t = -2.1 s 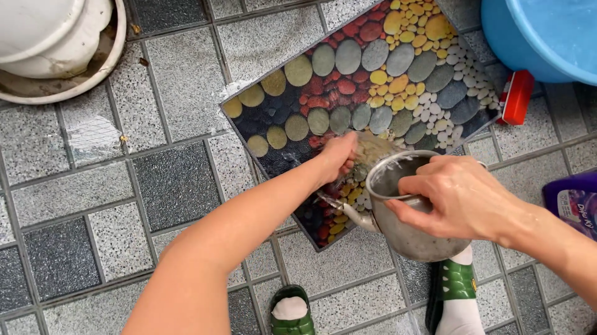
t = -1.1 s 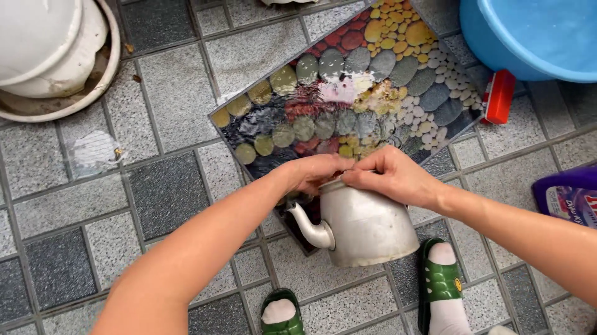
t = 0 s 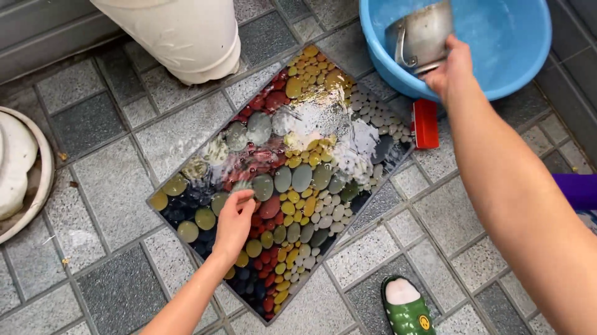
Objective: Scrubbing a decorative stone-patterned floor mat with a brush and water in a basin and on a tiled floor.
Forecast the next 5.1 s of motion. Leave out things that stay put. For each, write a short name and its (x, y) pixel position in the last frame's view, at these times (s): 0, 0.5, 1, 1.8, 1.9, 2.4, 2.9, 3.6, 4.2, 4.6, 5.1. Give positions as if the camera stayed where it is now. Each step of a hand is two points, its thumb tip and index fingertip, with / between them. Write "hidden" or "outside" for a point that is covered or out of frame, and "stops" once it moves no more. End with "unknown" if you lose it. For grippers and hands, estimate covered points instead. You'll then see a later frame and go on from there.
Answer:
pebble-patterned floor mat: (285, 177) (285, 177) (265, 200) (242, 215) (241, 213) (235, 222) (226, 210) (218, 206) stops
metal kettle: (422, 37) (418, 57) stops
red scrub brush: (425, 124) (425, 124) (406, 115) (230, 202) (275, 172) (237, 150) (189, 170) (122, 226) (135, 216) (326, 84) (161, 200)
left hand: (252, 201)/(252, 194) (214, 233)/(184, 245) (191, 255)/(176, 249) (219, 272)/(160, 223) (219, 272)/(160, 224) (200, 262)/(131, 235) (196, 260)/(137, 239) (191, 260)/(133, 242) (191, 261)/(136, 241) (190, 262)/(134, 241) (189, 258)/(136, 237)
right hand: (456, 31)/(434, 30) (425, 102)/(439, 97) (398, 140)/(426, 121) (235, 223)/(216, 197) (279, 190)/(264, 166) (239, 170)/(236, 135) (199, 187)/(176, 165) (136, 240)/(109, 215) (149, 230)/(122, 206) (318, 99)/(319, 71) (174, 215)/(151, 190)

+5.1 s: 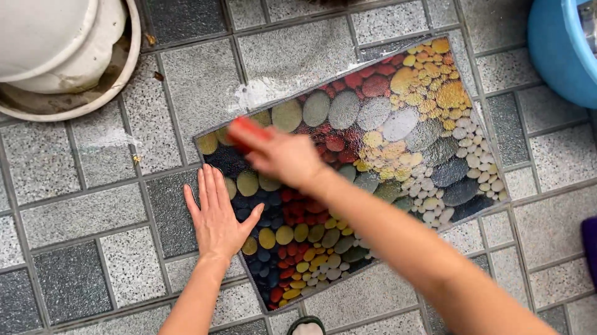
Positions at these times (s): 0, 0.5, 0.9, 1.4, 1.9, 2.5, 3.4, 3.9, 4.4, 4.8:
pebble-patterned floor mat: (353, 174) (347, 176) (351, 171) (349, 176) (346, 168) (325, 161) (326, 161) (318, 150) (314, 126) (315, 133)
red scrub brush: (248, 136) (390, 60) (343, 119) (278, 141) (487, 74) (275, 163) (414, 170) (427, 168) (352, 185) (448, 171)
left hand: (262, 205)/(212, 168) (261, 204)/(213, 166) (261, 202)/(212, 165) (262, 201)/(215, 162) (260, 198)/(213, 159) (254, 183)/(237, 152) (257, 185)/(241, 154) (255, 177)/(233, 148) (274, 197)/(265, 166) (286, 200)/(270, 170)
right hand: (257, 156)/(242, 121) (378, 85)/(386, 48) (345, 143)/(339, 110) (286, 161)/(277, 127) (462, 91)/(481, 59) (278, 185)/(273, 148) (400, 192)/(410, 161) (415, 185)/(429, 153) (354, 205)/(349, 177) (440, 187)/(456, 154)

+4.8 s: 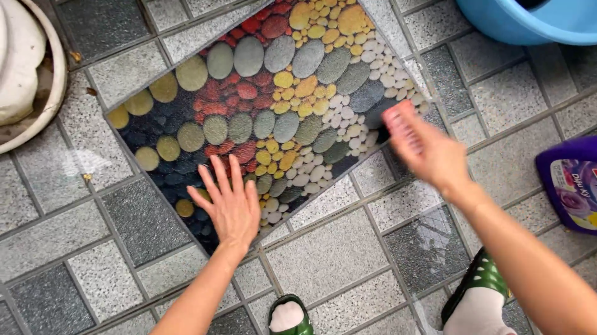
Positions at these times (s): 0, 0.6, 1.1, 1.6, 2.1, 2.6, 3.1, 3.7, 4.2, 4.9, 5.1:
pebble-patterned floor mat: (269, 114) (340, 163) (348, 158) (340, 159) (332, 160) (334, 160) (331, 166) (335, 164) (325, 173) (323, 168) (320, 167)
red scrub brush: (402, 125) (382, 83) (404, 191) (366, 119) (331, 84) (231, 136) (229, 129) (402, 70) (249, 150) (276, 151) (330, 119)
left hand: (254, 184)/(232, 157) (391, 236)/(384, 226) (308, 140)/(293, 103) (294, 218)/(274, 188) (252, 179)/(217, 153) (255, 181)/(216, 156) (256, 183)/(217, 155) (254, 180)/(217, 154) (292, 213)/(233, 164) (298, 215)/(234, 165) (298, 214)/(235, 166)
right hand: (398, 142)/(406, 106) (372, 102)/(387, 62) (391, 203)/(406, 171) (357, 140)/(360, 103) (329, 110)/(318, 77) (245, 153)/(226, 122) (247, 144)/(235, 110) (401, 91)/(400, 55) (261, 176)/(237, 145) (292, 161)/(277, 132) (340, 143)/(322, 114)

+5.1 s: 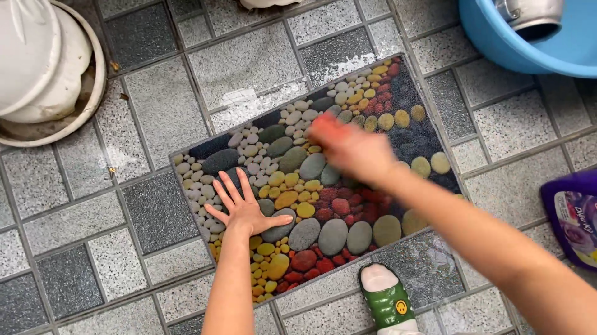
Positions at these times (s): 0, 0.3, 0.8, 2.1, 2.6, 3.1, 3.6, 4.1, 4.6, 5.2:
pebble-patterned floor mat: (317, 177) (317, 176) (316, 177) (310, 167) (308, 163) stops
red scrub brush: (326, 131) (431, 57) (381, 67) (449, 70) (361, 85) (258, 145) (283, 90) (378, 39) (307, 109) (441, 107)
left hand: (291, 221)/(236, 169) (293, 220)/(237, 171) (292, 221)/(237, 169) (289, 211)/(228, 164) (287, 209)/(227, 163) (288, 210)/(226, 163) (288, 209)/(227, 162) (287, 208)/(227, 162) stops
right hand: (335, 155)/(319, 126) (408, 84)/(416, 49) (371, 88)/(368, 56) (423, 94)/(433, 63) (359, 110)/(350, 79) (274, 164)/(250, 138) (289, 118)/(275, 86) (365, 60)/(368, 26) (303, 131)/(290, 100) (421, 127)/(430, 93)

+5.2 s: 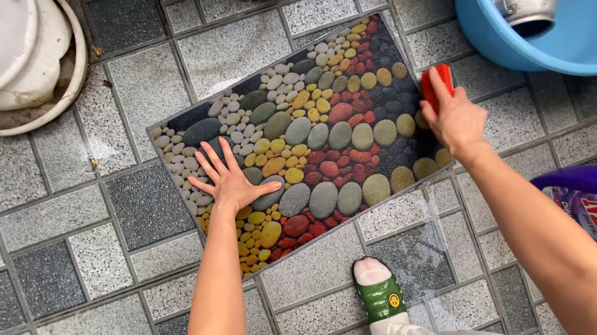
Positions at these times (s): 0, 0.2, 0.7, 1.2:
red scrub brush: (437, 87) (400, 106) (280, 153) (357, 74)
left hand: (279, 187)/(217, 140) (279, 187)/(217, 139) (290, 199)/(226, 161) (292, 203)/(227, 162)
right hand: (417, 108)/(426, 71) (389, 127)/(395, 91) (296, 171)/(277, 143) (355, 109)/(349, 78)

